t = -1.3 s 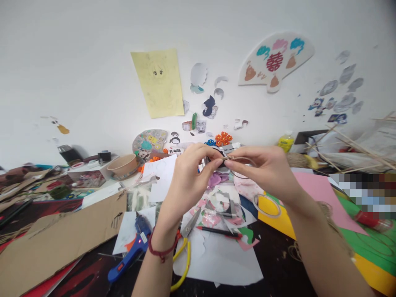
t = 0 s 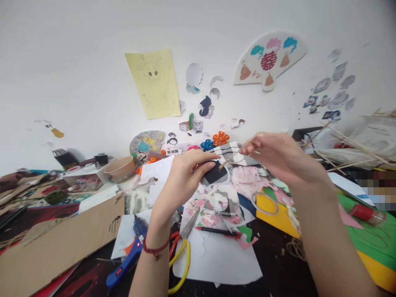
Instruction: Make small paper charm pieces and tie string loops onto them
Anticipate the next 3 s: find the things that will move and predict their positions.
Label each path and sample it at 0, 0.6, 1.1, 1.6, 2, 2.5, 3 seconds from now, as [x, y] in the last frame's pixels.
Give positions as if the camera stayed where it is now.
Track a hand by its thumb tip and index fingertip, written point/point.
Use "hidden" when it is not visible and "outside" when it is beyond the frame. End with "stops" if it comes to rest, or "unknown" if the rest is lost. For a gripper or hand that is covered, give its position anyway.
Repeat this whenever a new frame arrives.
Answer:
black and white paper charm: [217, 174] [223, 178] [221, 178] [205, 189] [185, 209] [186, 210] [187, 213]
thin twine loop: [234, 156] [236, 153] [227, 159] [212, 173] [190, 195] [190, 196] [190, 200]
left hand: [213, 163]/[221, 159] [221, 168]/[227, 166] [218, 167]/[223, 163] [158, 191]/[159, 193] [143, 256]/[143, 264] [179, 254]/[182, 269] [186, 257]/[191, 255]
right hand: [254, 137]/[254, 151] [255, 131]/[239, 140] [228, 167]/[221, 149] [212, 179]/[209, 169] [189, 199]/[190, 190] [189, 201]/[188, 193] [189, 203]/[187, 195]

